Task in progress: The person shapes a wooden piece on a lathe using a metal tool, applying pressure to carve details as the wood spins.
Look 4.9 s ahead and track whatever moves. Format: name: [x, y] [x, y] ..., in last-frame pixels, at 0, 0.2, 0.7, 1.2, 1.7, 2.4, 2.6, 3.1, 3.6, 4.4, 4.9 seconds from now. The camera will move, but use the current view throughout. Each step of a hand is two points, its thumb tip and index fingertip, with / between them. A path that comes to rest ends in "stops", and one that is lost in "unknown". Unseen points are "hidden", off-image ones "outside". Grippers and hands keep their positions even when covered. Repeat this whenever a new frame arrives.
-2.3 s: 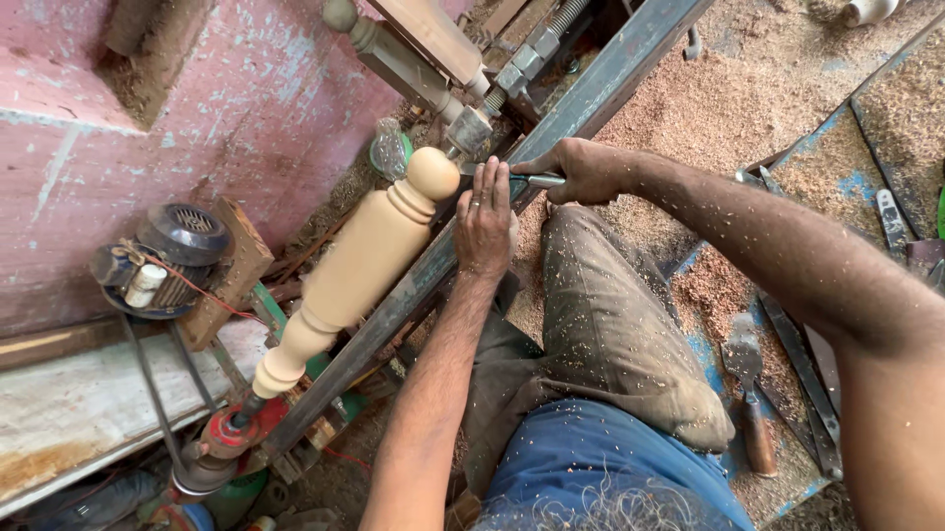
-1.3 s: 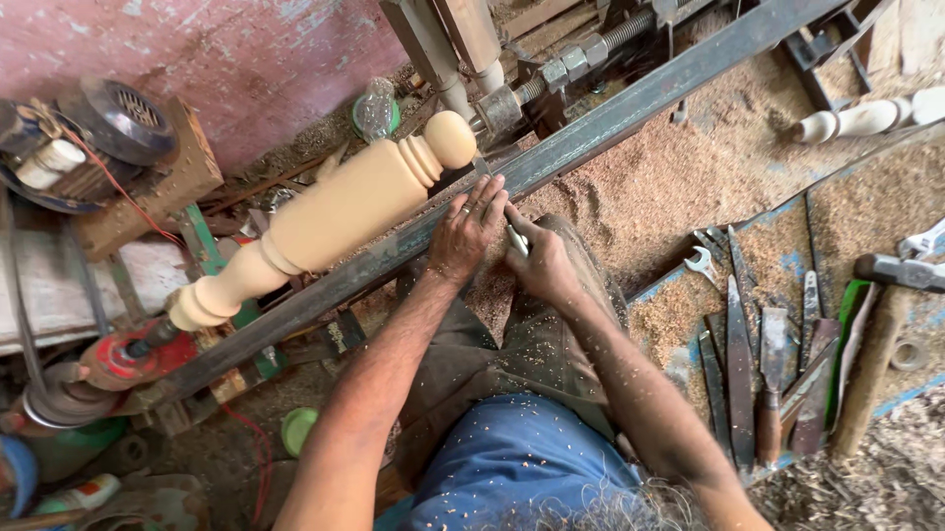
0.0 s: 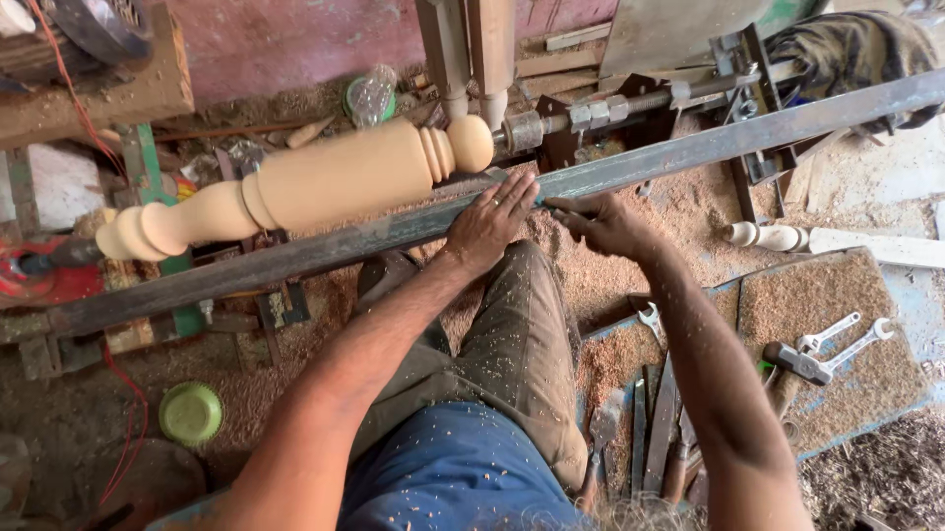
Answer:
metal turning chisel with teal band: [537, 202] [534, 203] [529, 210] [524, 214] [521, 219] [502, 223] [495, 226] [521, 220] [521, 210] [500, 227] [511, 218]
left hand: [502, 205]/[533, 179] [505, 208]/[529, 182] [499, 215]/[524, 188] [503, 213]/[522, 186] [508, 212]/[521, 184] [494, 222]/[510, 200] [484, 229]/[500, 207] [500, 229]/[516, 206] [488, 222]/[514, 196] [480, 225]/[500, 196] [480, 220]/[504, 193]
right hand: [558, 216]/[541, 200] [560, 215]/[543, 200] [550, 228]/[535, 212] [539, 235]/[530, 218] [529, 239]/[526, 217] [497, 241]/[502, 213] [482, 243]/[492, 214] [541, 255]/[536, 218] [535, 231]/[536, 208] [501, 254]/[507, 214] [515, 247]/[514, 211]

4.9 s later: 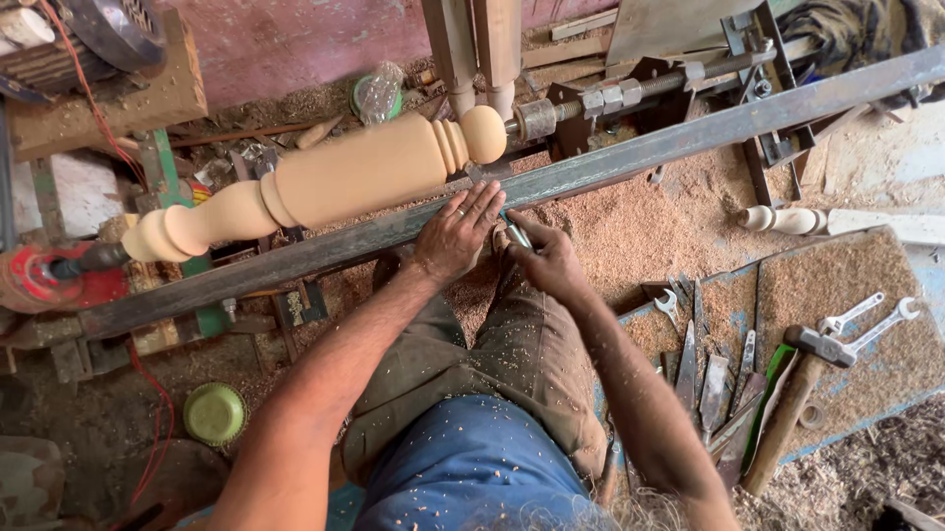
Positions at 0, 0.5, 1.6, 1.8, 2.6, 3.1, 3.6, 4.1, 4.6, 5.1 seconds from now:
left hand: [474, 221]/[498, 194] [476, 224]/[505, 201] [481, 228]/[503, 198] [481, 228]/[499, 198] [478, 232]/[496, 202] [475, 234]/[491, 200] [476, 240]/[491, 208] [468, 238]/[484, 211] [472, 239]/[485, 211] [478, 231]/[497, 198]
right hand: [510, 247]/[508, 211] [510, 255]/[503, 218] [529, 236]/[512, 212] [524, 236]/[509, 215] [520, 239]/[506, 215] [521, 236]/[502, 213] [515, 240]/[500, 208] [513, 241]/[507, 215] [513, 247]/[504, 226] [521, 241]/[508, 215]

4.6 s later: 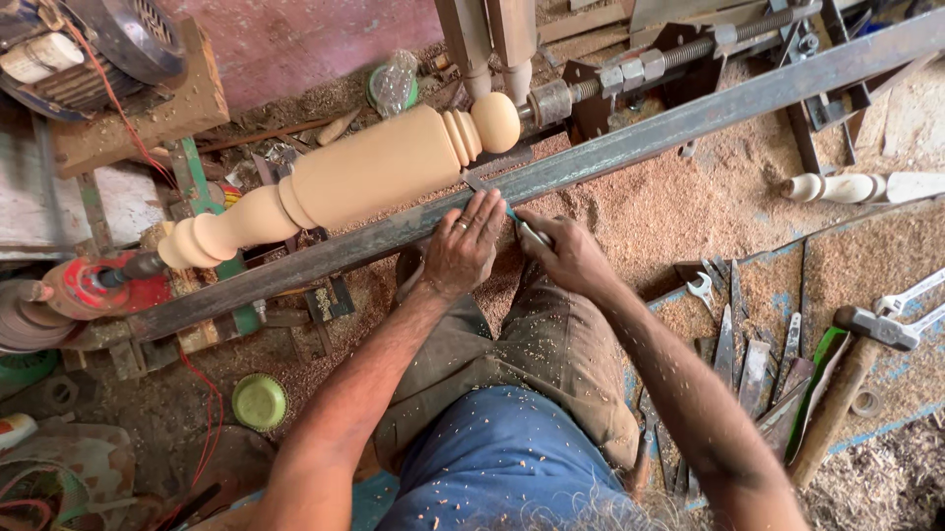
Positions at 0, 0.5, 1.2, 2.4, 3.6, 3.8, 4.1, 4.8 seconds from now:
metal turning chisel with teal band: [511, 214] [519, 211] [500, 226] [503, 220] [465, 229] [460, 233] [459, 230] [493, 205]
left hand: [488, 230]/[498, 201] [493, 222]/[511, 187] [499, 222]/[506, 196] [480, 222]/[499, 196] [452, 237]/[472, 213] [449, 240]/[468, 216] [447, 240]/[467, 215] [470, 220]/[490, 194]
right hand: [529, 237]/[520, 215] [538, 229]/[523, 203] [503, 248]/[506, 214] [510, 247]/[507, 209] [452, 254]/[472, 213] [440, 254]/[458, 219] [441, 254]/[460, 218] [501, 243]/[496, 199]

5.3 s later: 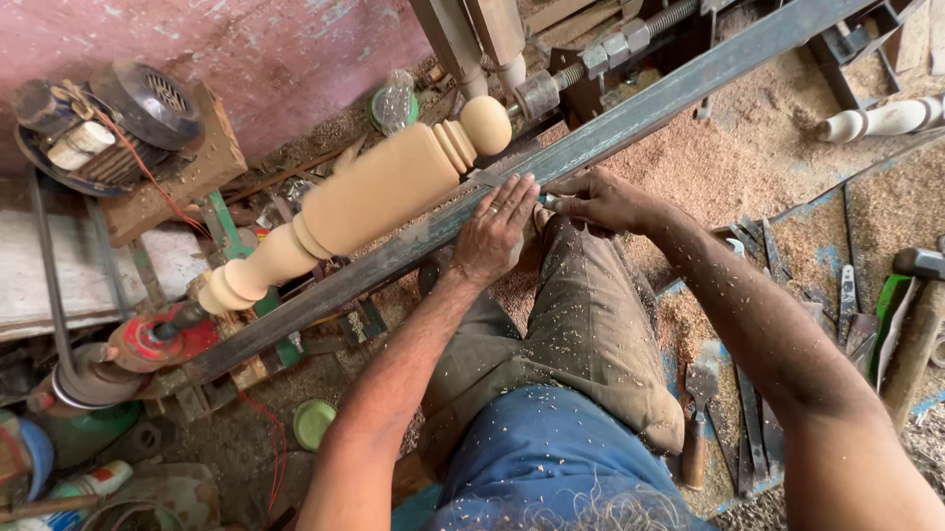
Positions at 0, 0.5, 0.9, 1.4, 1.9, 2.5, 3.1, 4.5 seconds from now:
metal turning chisel with teal band: [534, 198] [529, 209] [513, 239] [493, 239] [488, 240] [500, 239] [534, 227] [517, 221]
left hand: [511, 213]/[532, 184] [508, 219]/[524, 193] [502, 240]/[514, 215] [488, 237]/[497, 215] [481, 242]/[496, 218] [486, 234]/[504, 214] [511, 227]/[524, 206] [510, 219]/[522, 196]
right hand: [554, 206]/[536, 193] [542, 222]/[531, 218] [518, 267]/[520, 228] [484, 264]/[495, 232] [480, 265]/[490, 232] [503, 263]/[505, 229] [549, 244]/[550, 216] [514, 254]/[526, 213]

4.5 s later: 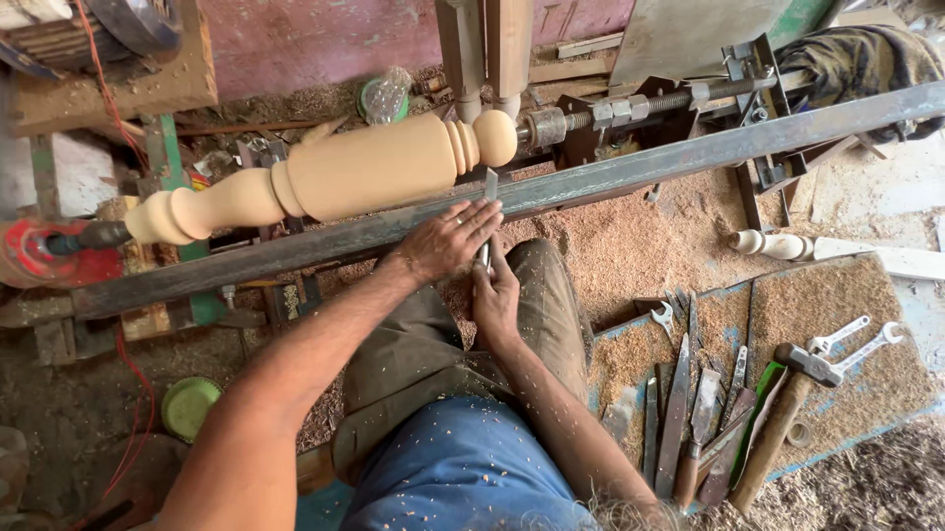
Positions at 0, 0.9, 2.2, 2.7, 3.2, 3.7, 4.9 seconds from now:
metal turning chisel with teal band: [486, 236] [480, 237] [510, 234] [520, 234] [526, 232] [534, 233] [547, 217]
left hand: [480, 233]/[496, 215] [474, 236]/[493, 221] [491, 229]/[522, 219] [499, 228]/[530, 219] [502, 227]/[533, 219] [506, 227]/[539, 218] [511, 220]/[542, 207]
right hand: [478, 265]/[496, 231] [467, 267]/[491, 233] [514, 267]/[521, 236] [527, 265]/[531, 233] [539, 260]/[537, 230] [549, 255]/[543, 227] [570, 230]/[552, 212]

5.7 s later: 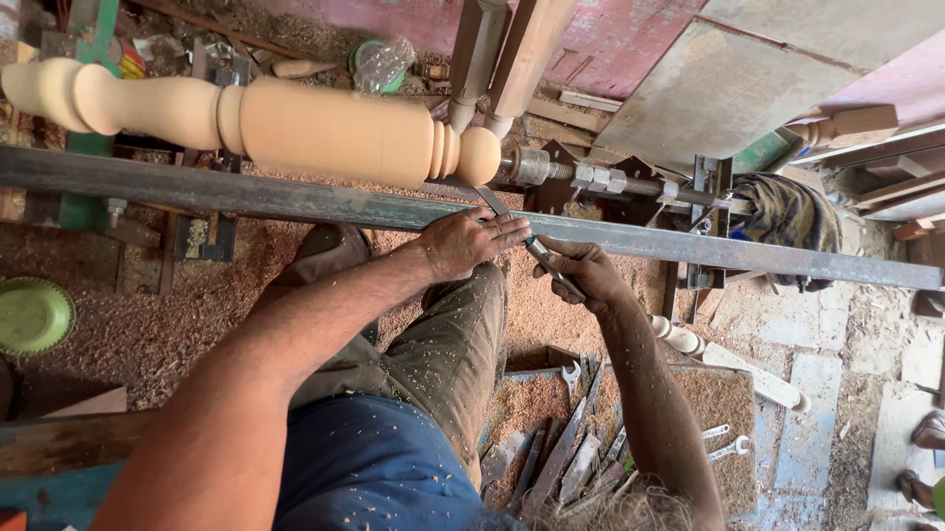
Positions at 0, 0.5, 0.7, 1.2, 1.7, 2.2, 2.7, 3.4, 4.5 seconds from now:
metal turning chisel with teal band: [529, 240] [488, 270] [478, 262] [474, 246] [468, 249] [472, 249] [481, 240] [497, 228] [495, 216]
left hand: [481, 239]/[527, 234] [471, 243]/[505, 239] [469, 251]/[500, 236] [462, 238]/[500, 229] [459, 229]/[496, 222] [460, 228]/[496, 218] [450, 221]/[497, 213] [449, 211]/[498, 201] [451, 220]/[499, 191]
right hand: [551, 257]/[539, 240] [461, 303]/[504, 262] [462, 282]/[485, 255] [456, 268]/[482, 244] [454, 270]/[482, 241] [465, 266]/[487, 235] [477, 263]/[493, 231] [492, 267]/[503, 222] [498, 254]/[497, 212]

